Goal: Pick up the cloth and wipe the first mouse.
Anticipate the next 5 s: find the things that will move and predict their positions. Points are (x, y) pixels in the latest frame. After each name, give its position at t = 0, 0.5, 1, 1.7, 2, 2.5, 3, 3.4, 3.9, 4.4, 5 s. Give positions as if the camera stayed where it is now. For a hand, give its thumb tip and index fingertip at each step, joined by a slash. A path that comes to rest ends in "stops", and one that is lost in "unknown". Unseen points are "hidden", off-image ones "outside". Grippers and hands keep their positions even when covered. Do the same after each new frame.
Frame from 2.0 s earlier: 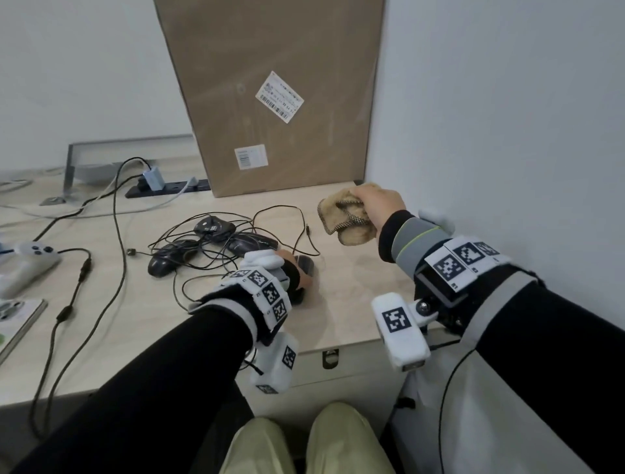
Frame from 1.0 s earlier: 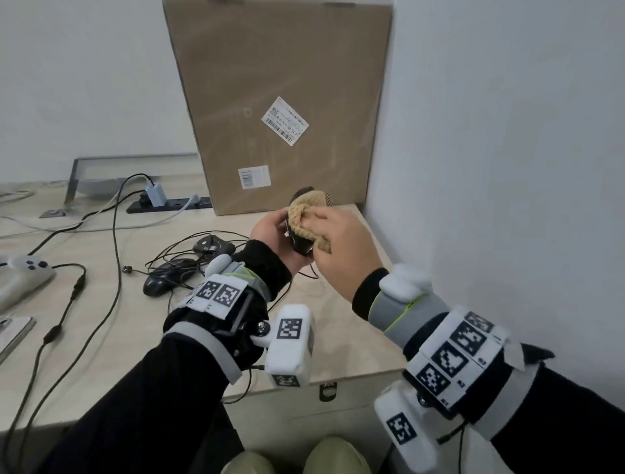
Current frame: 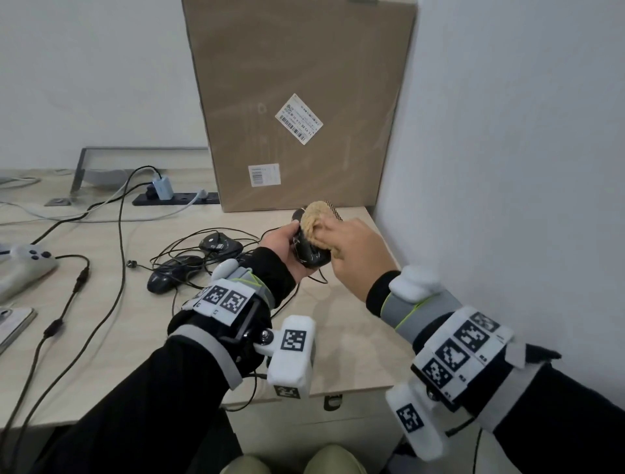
tan woven cloth: (316, 219) (320, 218) (319, 238) (324, 237) (318, 251) (315, 234) (311, 235) (323, 269) (310, 263) (298, 270) (301, 287)
black wireless mouse: (308, 242) (319, 259) (298, 234) (311, 250) (296, 239) (300, 248) (300, 250) (294, 242) (289, 245) stops
left hand: (299, 223)/(320, 226) (313, 242)/(322, 247) (297, 226)/(311, 236) (305, 236)/(319, 244) (294, 230)/(308, 241) (299, 226)/(310, 235) (296, 233)/(305, 240) (290, 227)/(292, 236) (285, 233)/(293, 244) (282, 238)/(294, 250) (283, 230)/(295, 240)
right hand: (338, 250)/(311, 239) (338, 235)/(311, 215) (341, 278)/(317, 278) (349, 265)/(322, 245) (337, 290)/(314, 283) (339, 266)/(313, 254) (336, 260)/(312, 241) (340, 285)/(322, 277) (329, 289)/(304, 283) (320, 292)/(299, 289) (322, 296)/(303, 298)

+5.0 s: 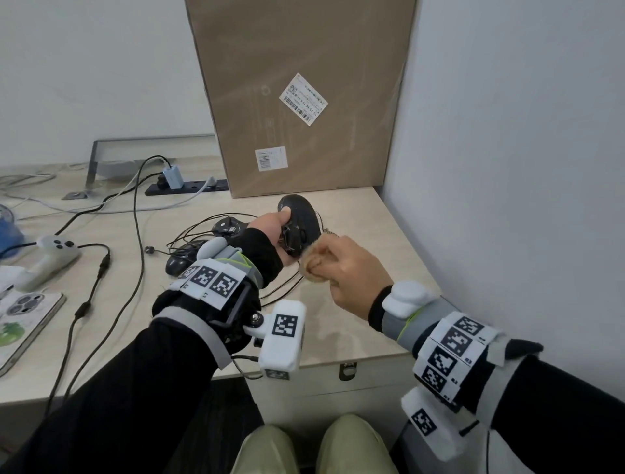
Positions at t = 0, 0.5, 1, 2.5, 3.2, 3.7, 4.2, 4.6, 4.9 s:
tan woven cloth: (312, 262) (317, 202) (335, 258) (329, 203) (346, 216) (344, 203) (327, 222) (335, 204) (319, 219)
black wireless mouse: (299, 224) (319, 239) (292, 216) (310, 231) (304, 207) (321, 221) (309, 233) (324, 242) (308, 237)
left hand: (292, 208)/(304, 217) (313, 220)/(327, 230) (283, 204)/(295, 209) (311, 215)/(322, 218) (298, 199)/(307, 207) (311, 216)/(321, 223) (313, 207)/(329, 222) (321, 219)/(342, 230) (303, 203)/(334, 213)
right hand: (333, 270)/(315, 273) (337, 223)/(312, 201) (341, 254)/(327, 252) (330, 231)/(319, 208) (358, 224)/(347, 192) (346, 222)/(340, 197) (340, 260)/(314, 230) (344, 225)/(328, 199) (335, 254)/(307, 225)

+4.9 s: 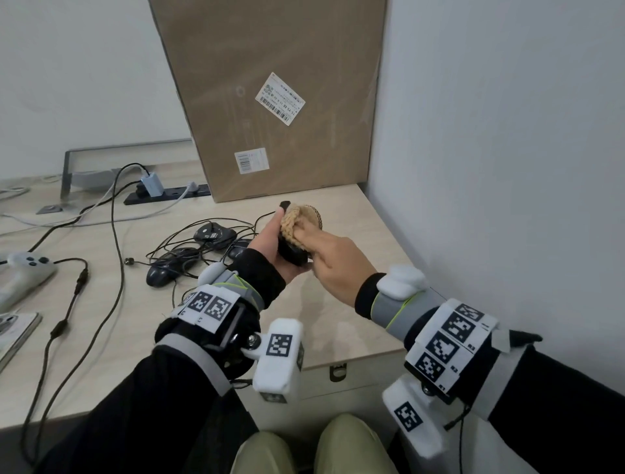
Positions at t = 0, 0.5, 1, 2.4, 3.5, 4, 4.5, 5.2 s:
tan woven cloth: (299, 221) (302, 217) (310, 209) (313, 211) (317, 209) (321, 211) (333, 209) (343, 242)
black wireless mouse: (289, 239) (282, 223) (293, 227) (293, 237) (301, 245) (305, 243) (305, 236) (313, 224)
left hand: (282, 205)/(315, 214) (272, 204)/(304, 207) (282, 209)/(305, 207) (284, 216)/(302, 221) (292, 220)/(317, 239) (297, 217)/(319, 225) (290, 214)/(316, 222) (299, 209)/(309, 216)
right hand: (317, 256)/(287, 228) (325, 260)/(298, 231) (328, 242)/(300, 222) (326, 249)/(298, 214) (337, 230)/(310, 203) (340, 234)/(311, 208) (349, 222)/(322, 189) (348, 222)/(338, 226)

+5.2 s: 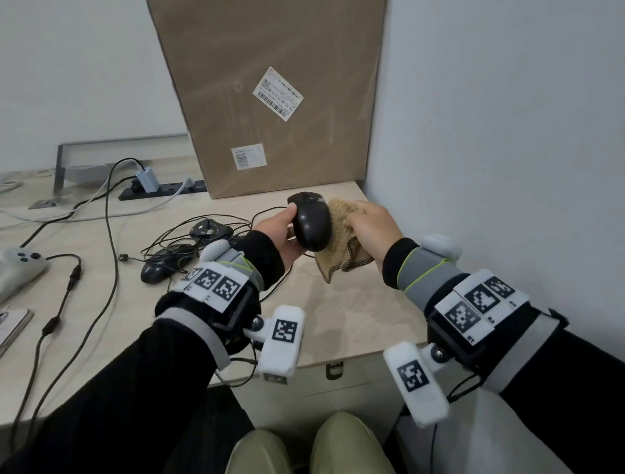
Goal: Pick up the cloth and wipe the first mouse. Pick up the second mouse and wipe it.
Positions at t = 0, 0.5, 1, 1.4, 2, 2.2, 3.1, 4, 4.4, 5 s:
tan woven cloth: (341, 239) (359, 216) (355, 204) (359, 170) (322, 208) (308, 215) (282, 211) (308, 184) (299, 179) (298, 172)
black wireless mouse: (311, 221) (341, 197) (344, 189) (337, 194) stops
black wired mouse: (238, 248) (238, 248) (238, 248) (238, 248) (238, 248) (249, 244) (242, 235) (166, 184) (195, 160) (246, 205)
left hand: (296, 205)/(307, 213) (336, 189)/(339, 198) (343, 181)/(343, 191) (315, 176)/(317, 182) (249, 233)/(256, 234) (256, 246)/(267, 247) (245, 261)/(247, 237) (239, 183)/(226, 192) (260, 167)/(249, 187) (275, 194)/(287, 197)
right hand: (346, 219)/(336, 223) (347, 196)/(352, 197) (351, 188)/(352, 188) (374, 164)/(365, 162) (309, 202)/(314, 181) (298, 210)/(301, 188) (272, 207)/(269, 189) (302, 160)/(301, 156) (288, 167)/(295, 146) (313, 196)/(291, 161)

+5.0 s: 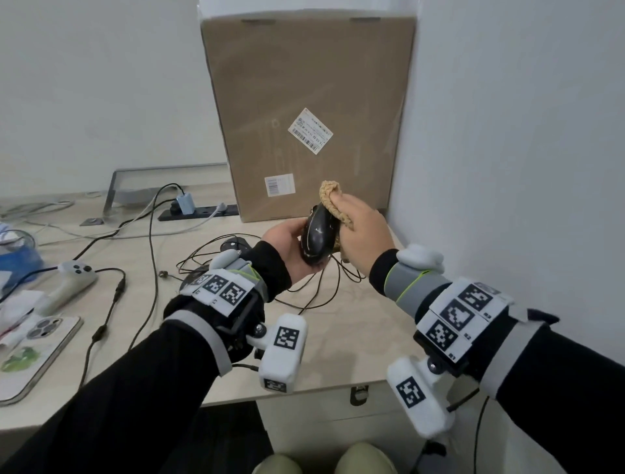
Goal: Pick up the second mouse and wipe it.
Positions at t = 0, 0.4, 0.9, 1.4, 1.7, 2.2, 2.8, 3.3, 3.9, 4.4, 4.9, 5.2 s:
tan woven cloth: (333, 201) (329, 241) (348, 235) (336, 252) (339, 249) (349, 253) (338, 263) (371, 280) (348, 271) (345, 271) (345, 281) (345, 266)
black wired mouse: (318, 234) (311, 224) (337, 259) (323, 265) (330, 282) (339, 290) (331, 289) (329, 287) (331, 284) (328, 296) (331, 303) (332, 295)
left hand: (311, 221)/(322, 224) (306, 218)/(326, 220) (331, 244)/(342, 248) (323, 251)/(334, 253) (329, 267)/(334, 263) (335, 277)/(339, 271) (327, 274)/(330, 268) (325, 273)/(329, 269) (326, 270)/(330, 264) (329, 270)/(333, 274) (333, 276)/(336, 282) (334, 267)/(337, 273)
right hand: (346, 224)/(326, 192) (342, 267)/(319, 241) (357, 247)/(335, 226) (356, 274)/(329, 253) (351, 268)/(326, 243) (364, 267)/(341, 255) (353, 279)/(327, 252) (363, 241)/(366, 259) (353, 277)/(342, 268) (352, 286)/(336, 273) (358, 298)/(340, 287) (354, 275)/(338, 268)

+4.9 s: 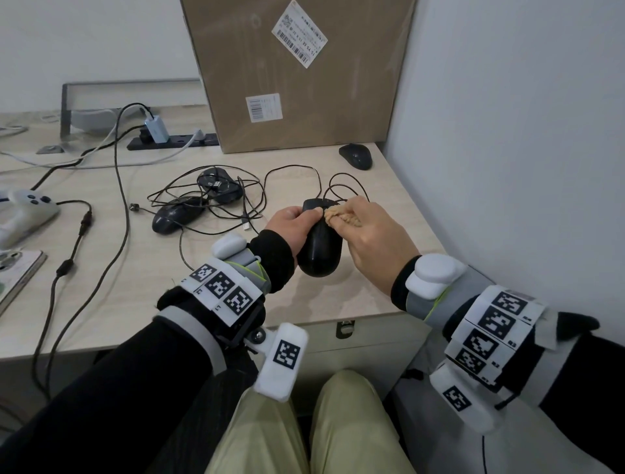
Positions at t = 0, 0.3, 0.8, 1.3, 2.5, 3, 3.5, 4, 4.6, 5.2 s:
tan woven cloth: (335, 214) (336, 196) (355, 239) (349, 239) (341, 208) (350, 239) (337, 211) (332, 217) (332, 212) (346, 250)
black wired mouse: (319, 238) (320, 229) (323, 236) (318, 233) (327, 236) (316, 229) (318, 236) (317, 236) (320, 234) (322, 217)
left hand: (322, 209)/(325, 216) (323, 198)/(326, 205) (316, 210)/(326, 217) (312, 205)/(318, 207) (326, 212)/(332, 215) (318, 206)/(320, 205) (317, 207)/(325, 213) (316, 207)/(323, 214) (316, 205)/(328, 210) (300, 184)/(333, 195)
right hand: (349, 233)/(329, 221) (345, 206)/(327, 198) (349, 205)/(334, 199) (346, 212)/(328, 204) (356, 222)/(334, 217) (355, 216)/(335, 203) (347, 226)/(326, 215) (347, 229)/(324, 222) (346, 220)/(323, 214) (343, 204)/(327, 190)

